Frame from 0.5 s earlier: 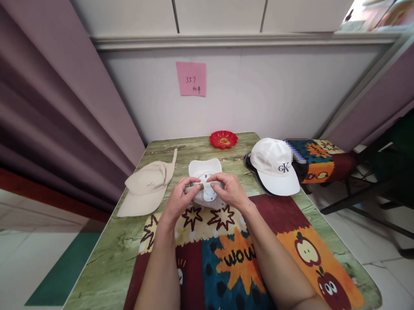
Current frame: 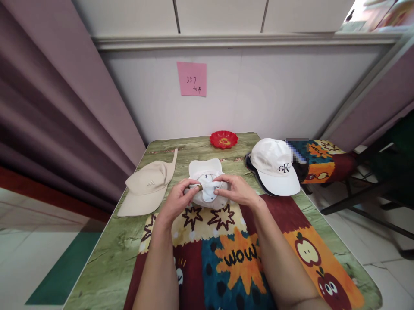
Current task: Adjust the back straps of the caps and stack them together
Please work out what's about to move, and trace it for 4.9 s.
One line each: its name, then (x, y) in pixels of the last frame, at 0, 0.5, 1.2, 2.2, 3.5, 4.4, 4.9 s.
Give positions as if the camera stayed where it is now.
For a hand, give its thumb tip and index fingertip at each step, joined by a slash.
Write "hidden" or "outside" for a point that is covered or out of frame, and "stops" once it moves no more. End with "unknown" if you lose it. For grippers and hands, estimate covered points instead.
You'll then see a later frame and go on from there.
left hand: (200, 188)/(202, 186) (199, 188)/(201, 187) (201, 192)/(199, 188) (202, 193)/(199, 189) (199, 191)/(197, 188) (181, 192)/(190, 180) (184, 193)/(195, 184)
right hand: (215, 191)/(213, 184) (217, 185)/(215, 186) (215, 189)/(213, 190) (214, 189)/(213, 191) (218, 188)/(218, 189) (240, 187)/(225, 173) (234, 185)/(222, 183)

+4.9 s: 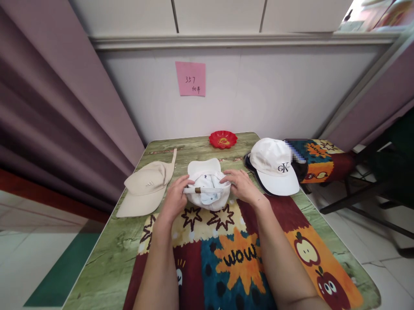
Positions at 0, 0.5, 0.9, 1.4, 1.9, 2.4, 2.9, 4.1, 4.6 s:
white cap with a small navy polo logo: (208, 184) (207, 184) (207, 185) (208, 185) (208, 188) (211, 193) (210, 193) (202, 190) (176, 183)
left hand: (183, 193)/(194, 184) (202, 191)/(201, 189) (198, 189)/(198, 187) (184, 196)/(194, 186) (182, 182)/(183, 170) (189, 177)/(197, 169) (175, 178)/(199, 169) (168, 178)/(185, 163) (143, 186)/(159, 168)
right hand: (233, 185)/(221, 183) (212, 192)/(213, 193) (216, 186)/(215, 189) (233, 186)/(222, 182) (230, 172)/(225, 173) (239, 162)/(224, 162) (232, 165)/(218, 164) (230, 167)/(209, 170) (204, 184)/(200, 182)

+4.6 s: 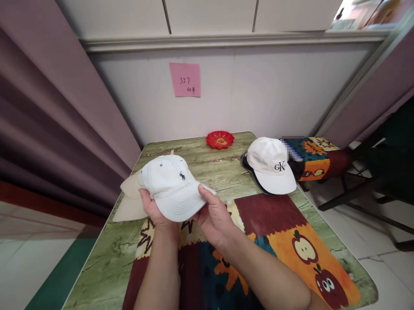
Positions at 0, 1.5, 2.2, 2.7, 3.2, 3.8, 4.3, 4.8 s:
white cap with a small navy polo logo: (172, 186) (275, 158) stops
beige cap: (133, 195) (133, 195) (133, 195) (133, 195) (157, 178) (179, 163) (213, 171) (207, 189)
left hand: (138, 189)/(154, 170) (176, 177)/(187, 167) (177, 179)/(184, 174) (123, 197)/(104, 205) unknown
right hand: (200, 186)/(195, 184) (302, 168)/(308, 169) (291, 165)/(311, 162) (285, 161)/(296, 152) (282, 160)/(280, 154) (233, 162)/(229, 165) (231, 163)/(226, 161) (231, 163)/(216, 166)

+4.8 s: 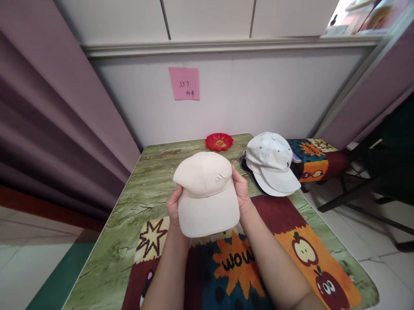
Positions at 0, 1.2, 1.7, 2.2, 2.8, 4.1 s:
left hand: (183, 184)/(192, 179) (165, 184)/(170, 179) (175, 182)/(172, 178) (191, 188)/(193, 185) (193, 185)/(196, 179) (205, 188)/(205, 180)
right hand: (230, 166)/(216, 169) (243, 170)/(235, 167) (232, 173)/(231, 163) (227, 186)/(222, 186) (225, 171)/(221, 174) (207, 187)/(202, 181)

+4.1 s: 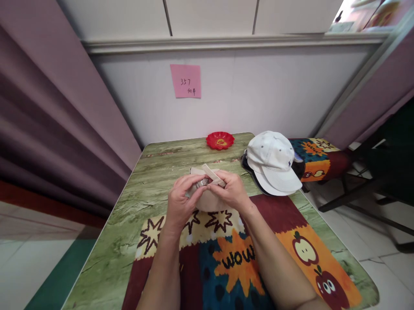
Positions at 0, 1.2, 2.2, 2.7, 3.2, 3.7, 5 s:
left hand: (206, 187)/(206, 178) (199, 182)/(196, 177) (201, 183)/(196, 182) (202, 183)/(199, 180) (203, 184)/(201, 180) (203, 184)/(200, 182) (203, 182)/(197, 182)
right hand: (208, 185)/(203, 179) (215, 176)/(209, 178) (210, 182)/(208, 185) (210, 182)/(210, 186) (211, 182)/(211, 186) (210, 181)/(209, 185) (208, 181)/(207, 183)

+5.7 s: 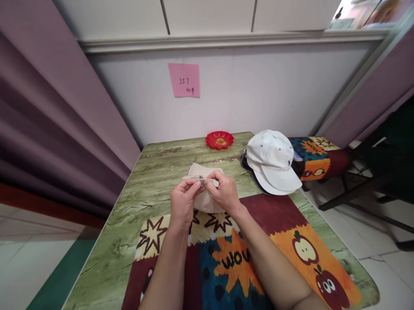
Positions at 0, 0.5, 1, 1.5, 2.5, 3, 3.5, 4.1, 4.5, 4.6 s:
left hand: (203, 182)/(198, 183) (201, 182)/(196, 182) (204, 184)/(202, 181) (202, 183)/(199, 181) (197, 184)/(195, 181) (203, 188)/(201, 184) (205, 188)/(203, 186) (199, 191)/(200, 186) (201, 196)/(202, 187) (204, 199)/(203, 186)
right hand: (207, 181)/(207, 183) (208, 180)/(207, 182) (208, 182)/(207, 184) (214, 181)/(213, 184) (209, 184)/(210, 187) (208, 185)/(209, 189) (205, 188)/(207, 188) stops

